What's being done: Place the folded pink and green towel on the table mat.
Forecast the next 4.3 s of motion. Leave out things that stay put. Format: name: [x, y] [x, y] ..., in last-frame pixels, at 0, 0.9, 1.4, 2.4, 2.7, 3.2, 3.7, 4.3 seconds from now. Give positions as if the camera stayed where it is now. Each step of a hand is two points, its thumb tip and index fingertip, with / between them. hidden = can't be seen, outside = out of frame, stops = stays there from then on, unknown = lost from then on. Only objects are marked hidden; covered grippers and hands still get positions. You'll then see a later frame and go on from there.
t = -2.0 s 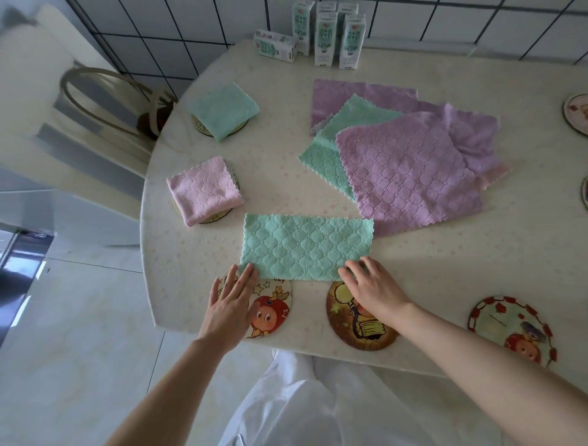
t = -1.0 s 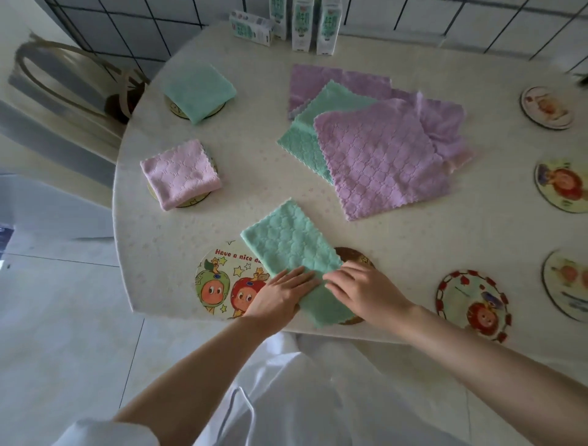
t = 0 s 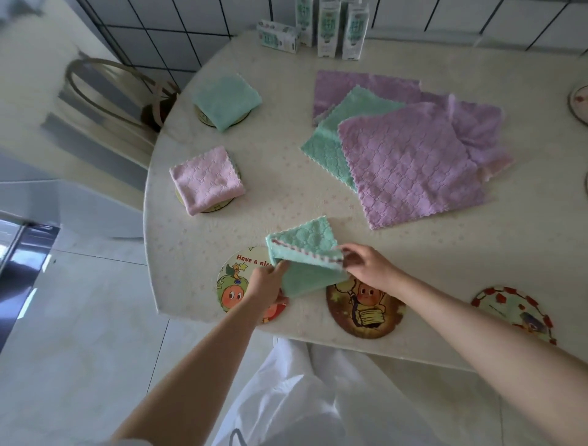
green and pink towel: [306, 257] [305, 254] [306, 253] [303, 247] [271, 249] [250, 286] stops
left hand: [287, 261]/[289, 276] [278, 257]/[267, 252] [297, 290]/[299, 255] [286, 248]/[284, 254] [252, 257]/[252, 252] [228, 300]/[230, 302] [220, 292]/[208, 273] [362, 260]/[360, 240]
right hand: [332, 264]/[328, 256] [330, 241]/[335, 242] [326, 271]/[349, 240] [321, 245]/[327, 243] [305, 252]/[307, 243] [288, 285]/[291, 271] [312, 282]/[313, 268] [440, 238]/[432, 229]

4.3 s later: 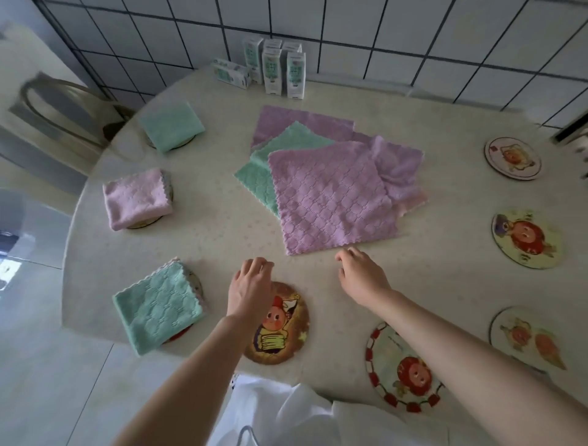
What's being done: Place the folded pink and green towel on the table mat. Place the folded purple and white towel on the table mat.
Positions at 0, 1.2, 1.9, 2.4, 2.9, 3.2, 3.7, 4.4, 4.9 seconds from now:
purple and white towel: [332, 196] [330, 183] [329, 169] [334, 169] [309, 267] [301, 312] [304, 307] [308, 289] [309, 287]
left hand: [269, 284]/[271, 265] [315, 238]/[322, 226] [294, 182]/[298, 186] [276, 180]/[281, 175] [246, 309]/[253, 302] [225, 360]/[240, 354] [233, 325]/[234, 321] [257, 249]/[258, 247] [265, 239]/[261, 244]
right hand: [343, 267]/[339, 258] [359, 220]/[360, 220] [390, 181]/[384, 181] [404, 184]/[396, 177] [372, 324]/[364, 314] [360, 381]/[351, 368] [365, 360]/[368, 357] [373, 281]/[377, 282] [374, 274]/[379, 278]

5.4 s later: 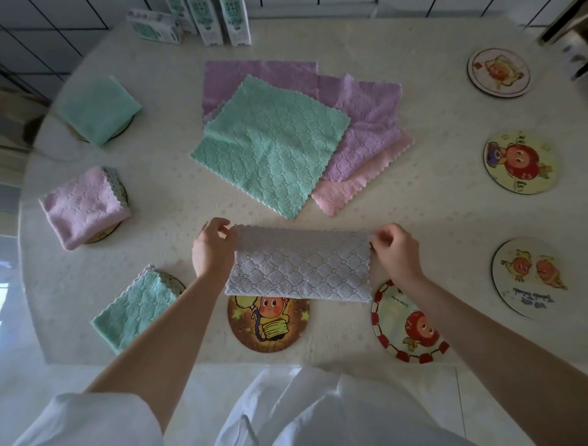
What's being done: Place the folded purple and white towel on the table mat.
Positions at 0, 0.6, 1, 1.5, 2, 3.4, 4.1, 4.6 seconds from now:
purple and white towel: [300, 263] [299, 262] [301, 265] [300, 265] [300, 262] [294, 324] [279, 293] [277, 288]
left hand: [232, 226]/[230, 224] [297, 325]/[292, 289] [250, 321]/[240, 288] [264, 317]/[254, 286] [320, 333]/[324, 299] [283, 367]/[291, 340] [260, 304]/[259, 320] [252, 301]/[250, 318]
right hand: [372, 237]/[377, 234] [349, 311]/[328, 293] [382, 318]/[357, 292] [375, 316]/[348, 281] [375, 306]/[348, 282] [348, 328]/[316, 321] [307, 288]/[329, 297] [305, 271]/[324, 281]

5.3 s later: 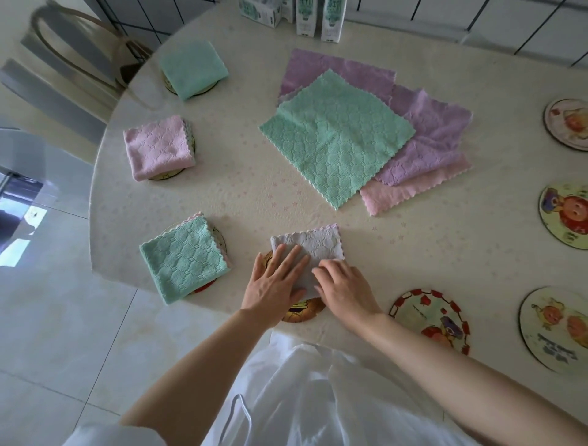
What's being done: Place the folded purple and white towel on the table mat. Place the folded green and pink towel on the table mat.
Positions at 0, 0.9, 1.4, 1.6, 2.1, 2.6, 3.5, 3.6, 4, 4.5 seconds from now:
purple and white towel: [310, 257] [313, 265] [297, 282] [288, 290] [288, 283] [303, 280] stops
green and pink towel: [336, 137] [336, 137] [336, 137] [336, 137] [336, 137] [336, 137] [336, 137] [332, 129] [328, 122] [376, 84]
left hand: [305, 291]/[305, 254] [290, 260]/[283, 263] [271, 286]/[266, 289] [263, 301]/[259, 302] [260, 290]/[254, 294] [277, 243]/[275, 235] [346, 194]/[351, 169] [343, 186]/[352, 165] [326, 175]/[330, 174] [326, 93]/[334, 81]
right hand: [319, 290]/[319, 274] [338, 266]/[344, 275] [330, 281]/[332, 282] [324, 288]/[327, 282] [324, 275]/[331, 271] [369, 253]/[365, 245] [411, 154]/[390, 127] [409, 151]/[389, 126] [410, 118]/[398, 119] [480, 51]/[473, 48]

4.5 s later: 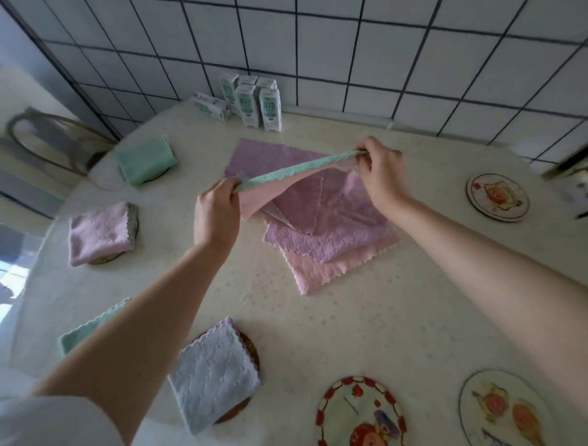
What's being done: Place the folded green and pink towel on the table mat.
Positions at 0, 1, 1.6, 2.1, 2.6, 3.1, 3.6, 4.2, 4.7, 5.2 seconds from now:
green and pink towel: [289, 177] [349, 399] [356, 387] [350, 364] [351, 362] [353, 364] [352, 363] [355, 364] [356, 396] [342, 426]
left hand: [230, 193]/[239, 181] outside [283, 375]/[281, 387] [291, 328]/[290, 332] [294, 323]/[284, 320] [347, 441]/[351, 394] [295, 433]/[295, 384] [308, 417]/[299, 371] outside/[377, 421] outside
right hand: [363, 155]/[358, 152] outside [446, 408]/[443, 405] [426, 352]/[426, 355] [432, 350]/[439, 351] [386, 442]/[369, 405] outside/[404, 416] [423, 419]/[412, 408] outside outside

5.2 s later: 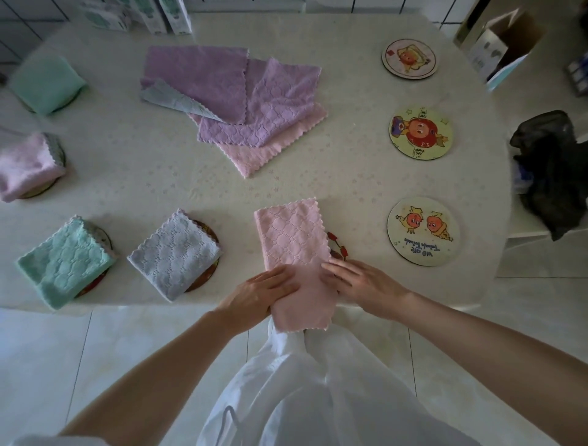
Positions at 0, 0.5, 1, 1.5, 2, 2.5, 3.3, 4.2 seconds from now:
green and pink towel: [297, 264] [292, 233] [290, 232] [289, 231] [291, 230] [292, 231] [292, 234] [315, 263]
left hand: [284, 296]/[296, 282] [273, 237]/[272, 253] [266, 237]/[264, 233] [269, 236]/[263, 236] [275, 248]/[274, 220] [277, 253]/[273, 218] [265, 220]/[266, 222] [272, 260]/[271, 254]
right hand: [359, 285]/[329, 272] [318, 249]/[323, 252] [312, 224]/[319, 233] [316, 219]/[319, 222] [315, 218]/[320, 221] [324, 243]/[329, 233] [317, 236]/[321, 238] [351, 260]/[348, 251]

